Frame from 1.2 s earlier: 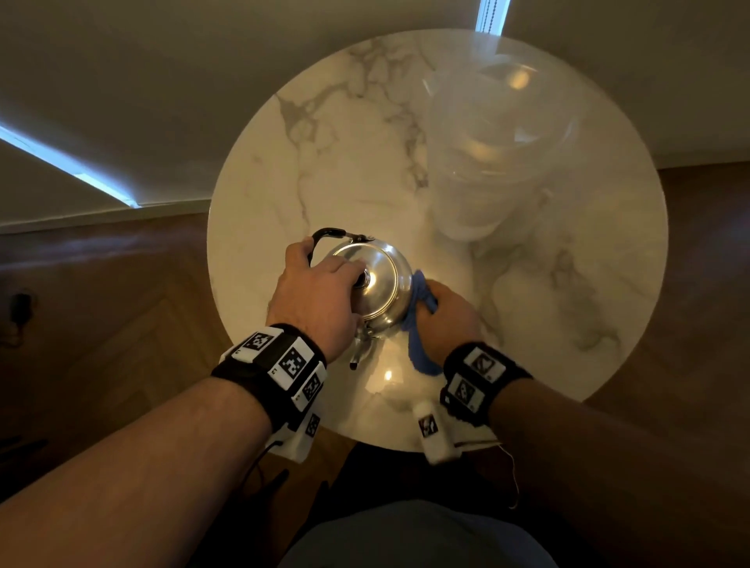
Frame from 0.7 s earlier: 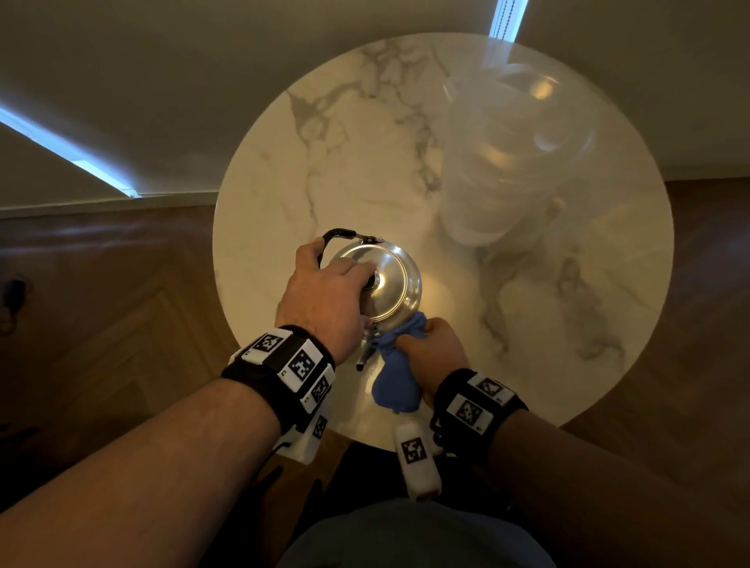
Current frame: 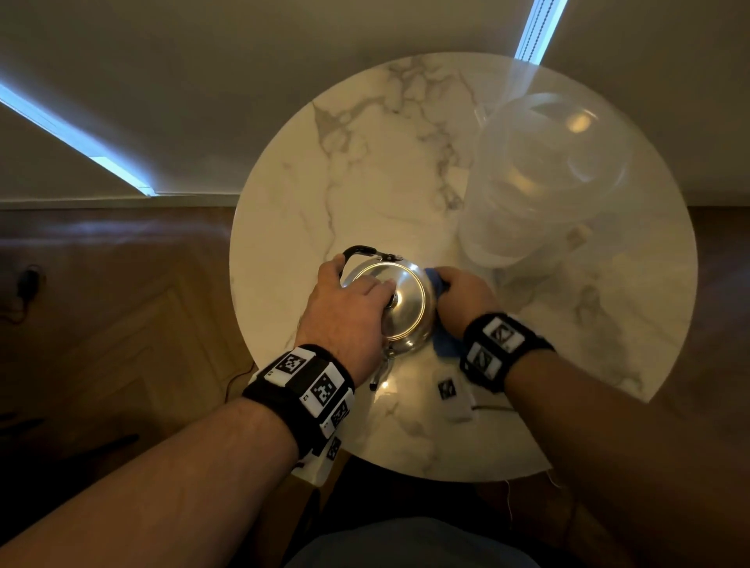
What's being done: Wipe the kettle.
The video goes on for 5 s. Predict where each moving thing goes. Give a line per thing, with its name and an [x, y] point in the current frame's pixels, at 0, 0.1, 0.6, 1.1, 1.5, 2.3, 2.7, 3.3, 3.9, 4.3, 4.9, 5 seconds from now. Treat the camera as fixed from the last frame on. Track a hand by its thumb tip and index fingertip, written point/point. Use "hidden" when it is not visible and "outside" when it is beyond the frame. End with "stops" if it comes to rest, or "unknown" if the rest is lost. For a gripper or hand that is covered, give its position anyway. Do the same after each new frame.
steel kettle with black handle: [390, 305] [390, 304] [389, 304] [392, 307] [395, 309] [407, 326] [389, 339] [362, 327] [374, 328] stops
blue cloth: [439, 314] [431, 287] [428, 284] [451, 334] [483, 361] [516, 377] [485, 361] [460, 369] [422, 343] [413, 307] [427, 351] [426, 338]
left hand: [383, 327]/[389, 289] [381, 334]/[388, 294] [381, 350]/[386, 293] [381, 331]/[390, 289] [366, 268]/[338, 263] [372, 309]/[399, 305] [360, 332]/[388, 335] [431, 319]/[433, 306] [370, 357]/[357, 306] [365, 344]/[363, 302] [363, 352]/[359, 296] [363, 350]/[359, 294]
right hand: [435, 290]/[419, 281] [417, 267]/[404, 262] [421, 269]/[399, 270] [449, 309]/[434, 306] [465, 341]/[474, 309] [523, 361]/[499, 343] [514, 368]/[478, 330] [454, 347]/[457, 304] [416, 346]/[413, 309] [419, 329]/[404, 298] [428, 318]/[415, 314] [426, 308]/[410, 311]

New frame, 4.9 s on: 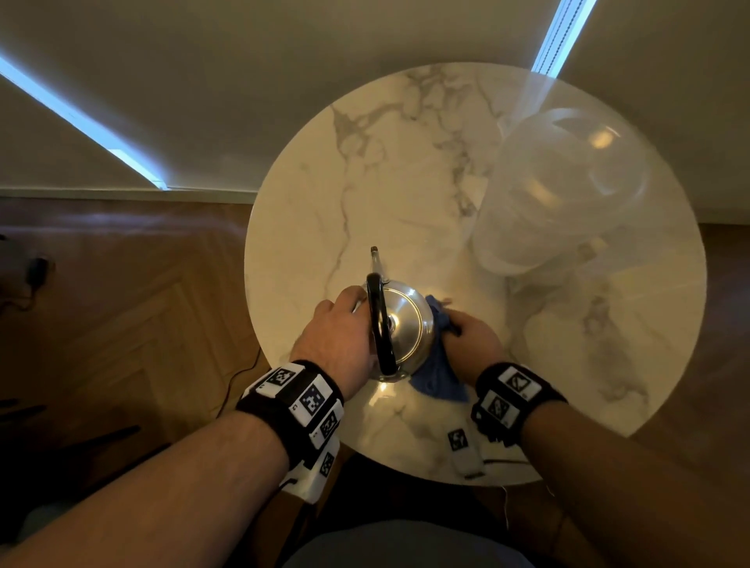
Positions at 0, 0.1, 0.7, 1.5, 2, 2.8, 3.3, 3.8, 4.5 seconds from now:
steel kettle with black handle: [391, 329] [390, 329] [392, 331] [393, 330] [391, 330] [405, 279] [409, 253] [403, 244] [403, 244]
blue cloth: [437, 355] [437, 342] [419, 304] [448, 368] [509, 398] [512, 373] [486, 341] [547, 380] [603, 379]
left hand: [376, 352]/[374, 297] [376, 351]/[374, 296] [379, 350]/[378, 293] [376, 345]/[377, 300] [361, 332]/[380, 280] [401, 246]/[407, 234] [430, 208]/[425, 186] [550, 336]/[526, 319] [583, 403]/[596, 386]
right hand: [439, 321]/[427, 317] [438, 312]/[422, 314] [434, 303]/[400, 294] [443, 337]/[430, 338] [485, 380]/[498, 371] [523, 366]/[510, 315] [502, 327]/[500, 271] [536, 382]/[570, 311] [611, 400]/[613, 367]

